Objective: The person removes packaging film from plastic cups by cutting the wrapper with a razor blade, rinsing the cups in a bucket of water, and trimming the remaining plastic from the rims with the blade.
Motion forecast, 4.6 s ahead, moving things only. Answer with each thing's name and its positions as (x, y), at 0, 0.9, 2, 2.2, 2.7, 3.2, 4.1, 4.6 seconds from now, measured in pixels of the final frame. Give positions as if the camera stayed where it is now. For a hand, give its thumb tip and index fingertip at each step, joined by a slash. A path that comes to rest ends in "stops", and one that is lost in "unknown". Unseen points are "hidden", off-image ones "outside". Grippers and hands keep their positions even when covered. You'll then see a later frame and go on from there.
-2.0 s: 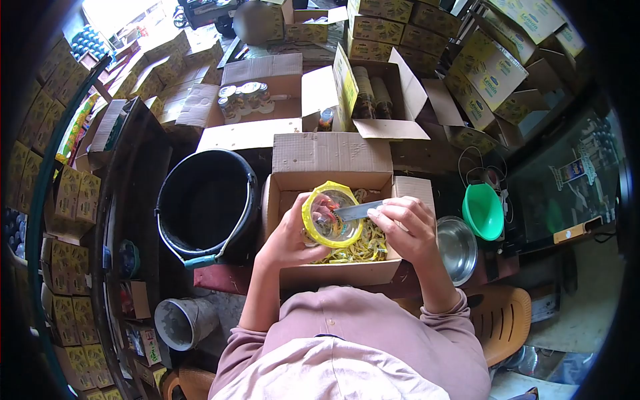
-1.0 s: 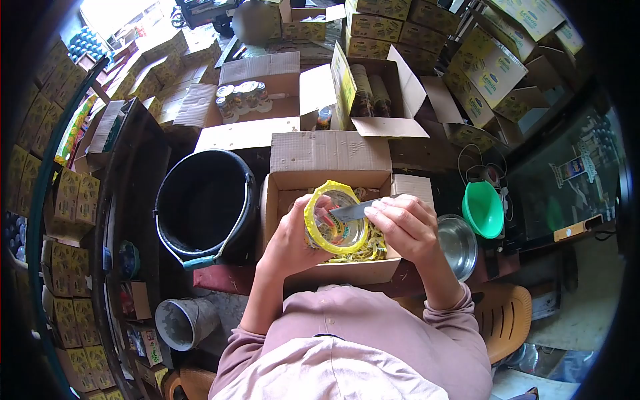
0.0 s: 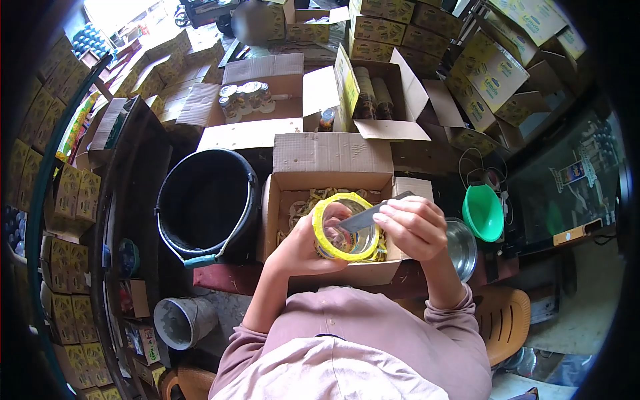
clear plastic cup with yellow rim: (347, 228) (335, 222) (340, 222) (340, 221) (341, 226) (339, 228) (339, 225) (340, 217)
small metal knife blade: (362, 219) (373, 205) (377, 207) (376, 211) (378, 208) (374, 203) (372, 208) (379, 201)
left hand: (348, 264)/(345, 213) (350, 252)/(333, 197) (351, 251)/(347, 200) (351, 249)/(345, 200) (350, 255)/(352, 209) (342, 261)/(349, 206) (349, 256)/(344, 204) (348, 242)/(343, 198)

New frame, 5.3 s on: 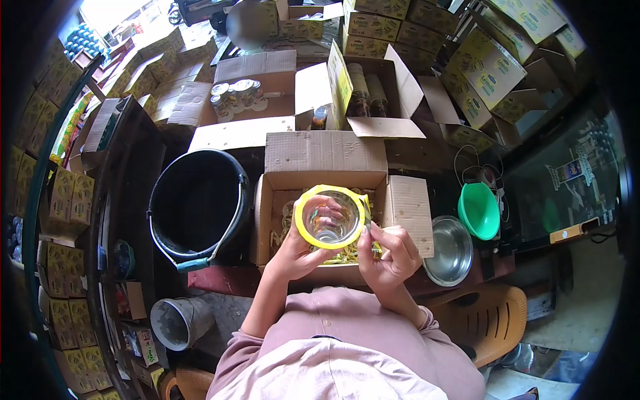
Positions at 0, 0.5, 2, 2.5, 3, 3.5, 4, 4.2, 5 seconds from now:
clear plastic cup with yellow rim: (329, 219) (336, 228) (333, 234) (329, 221) (333, 222) (334, 215) (329, 215) (337, 225) (329, 218)
small metal knife blade: (366, 213) (369, 207) (363, 208) (366, 210) (368, 209) (370, 201) (364, 203) (368, 198) (367, 208)
left hand: (341, 250)/(324, 198) (340, 257)/(326, 200) (332, 260)/(338, 217) (345, 253)/(319, 202) (342, 250)/(327, 202) (340, 244)/(323, 193) (345, 244)/(322, 192) (349, 253)/(336, 202) (346, 247)/(323, 194)
right hand: (365, 233)/(370, 226) (368, 225)/(374, 218) (367, 224)/(369, 217) (366, 227)/(372, 220) (370, 224)/(375, 217) (369, 219)/(374, 211) (364, 221)/(369, 213) (368, 218)/(374, 209) (364, 227)/(371, 220)

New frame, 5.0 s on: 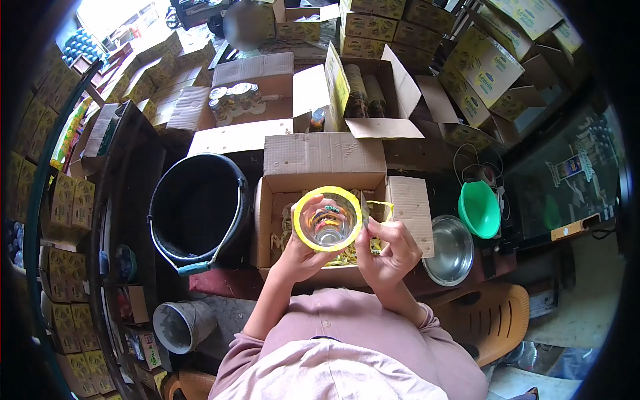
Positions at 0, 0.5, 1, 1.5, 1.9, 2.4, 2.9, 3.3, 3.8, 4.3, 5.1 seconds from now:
clear plastic cup with yellow rim: (327, 220) (326, 223) (334, 233) (325, 230) (324, 221) (330, 222) (333, 228) (332, 224) (330, 224) (334, 227) (327, 226)
left hand: (345, 249)/(320, 197) (340, 253)/(320, 199) (340, 262)/(335, 210) (333, 259)/(328, 203) (340, 247)/(318, 195) (350, 251)/(321, 201) (347, 255)/(327, 207) (334, 246)/(328, 200) (338, 249)/(326, 198) (339, 255)/(329, 200) (345, 251)/(331, 206)

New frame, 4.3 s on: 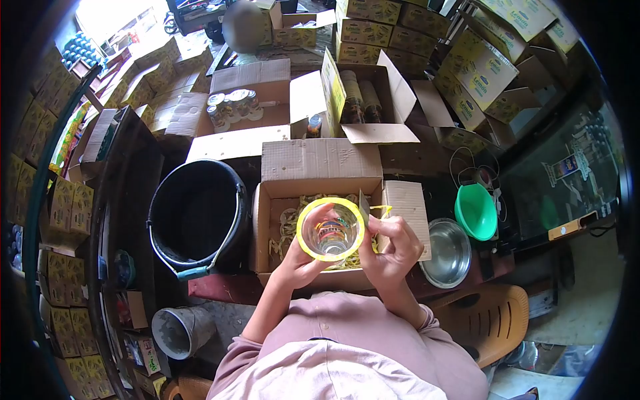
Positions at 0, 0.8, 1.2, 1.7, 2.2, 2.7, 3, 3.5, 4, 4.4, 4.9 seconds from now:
clear plastic cup with yellow rim: (331, 231) (324, 230) (325, 235) (319, 230) (317, 222) (320, 224) (324, 227) (327, 232) (321, 227) (328, 229) (331, 238)
small metal knife blade: (364, 208) (353, 211) (350, 209) (359, 205) (348, 210) (350, 216) (356, 213) (358, 207) (355, 216) (361, 212) (361, 211)
left hand: (337, 258)/(325, 204) (342, 254)/(328, 210) (335, 263)/(335, 220) (338, 256)/(328, 206) (333, 248)/(323, 200) (344, 257)/(322, 199) (350, 260)/(320, 201) (346, 265)/(329, 205) (340, 256)/(324, 202) (347, 261)/(329, 206) (345, 266)/(337, 216)

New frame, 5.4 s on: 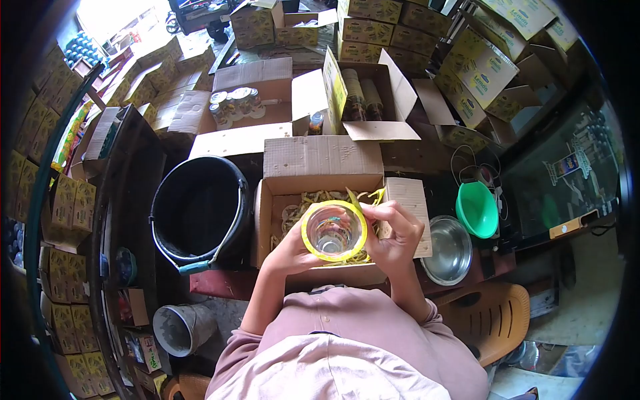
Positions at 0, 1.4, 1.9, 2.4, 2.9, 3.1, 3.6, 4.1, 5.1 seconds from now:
clear plastic cup with yellow rim: (334, 232) (332, 219) (334, 222) (322, 212) (321, 218) (323, 222) (327, 229) (321, 221) (326, 218)
small metal knife blade: (354, 202) (369, 208) (369, 205) (374, 208) (356, 202) (355, 201) (358, 197) (360, 199) (370, 194)
left hand: (339, 258)/(338, 207) (343, 247)/(327, 198) (343, 249)/(329, 201) (334, 240)/(319, 191) (316, 239)/(322, 195) (319, 245)/(323, 200) (322, 256)/(332, 206) (312, 233)/(317, 194) (319, 233)/(327, 194)
right hand: (360, 217)/(363, 207) (371, 227)/(373, 223) (373, 226)/(372, 221) (374, 224)/(378, 219) (357, 221)/(363, 213) (356, 220)/(361, 214) (358, 217)/(364, 208) (361, 217)/(365, 209) (367, 212)/(373, 204)

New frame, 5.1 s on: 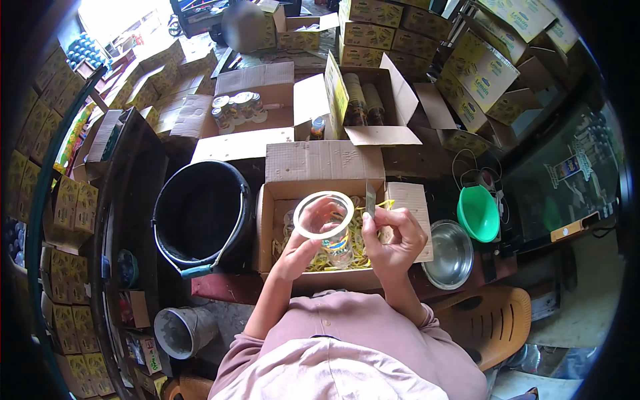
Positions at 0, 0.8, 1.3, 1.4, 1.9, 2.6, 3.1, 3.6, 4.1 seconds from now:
clear plastic cup with yellow rim: (327, 224) (327, 219) (333, 228) (326, 226) (304, 224) (306, 220) (308, 220) (318, 229) (323, 233)
small metal knife blade: (370, 200) (357, 208) (362, 204) (366, 202) (367, 201) (368, 200) (335, 205) (342, 203) (343, 202)
left hand: (320, 239)/(328, 200) (337, 239)/(323, 196) (340, 254)/(331, 205) (335, 249)/(327, 202) (305, 233)/(307, 197) (294, 234)/(310, 193) (317, 240)/(314, 197) (336, 258)/(324, 208) (337, 263)/(333, 215)
right hand: (367, 218)/(373, 210) (357, 227)/(361, 220) (362, 221)/(367, 214) (366, 219)/(371, 214) (359, 242)/(348, 212) (374, 215)/(375, 204) (343, 221)/(344, 212) (347, 223)/(349, 214) (351, 222)/(351, 210)

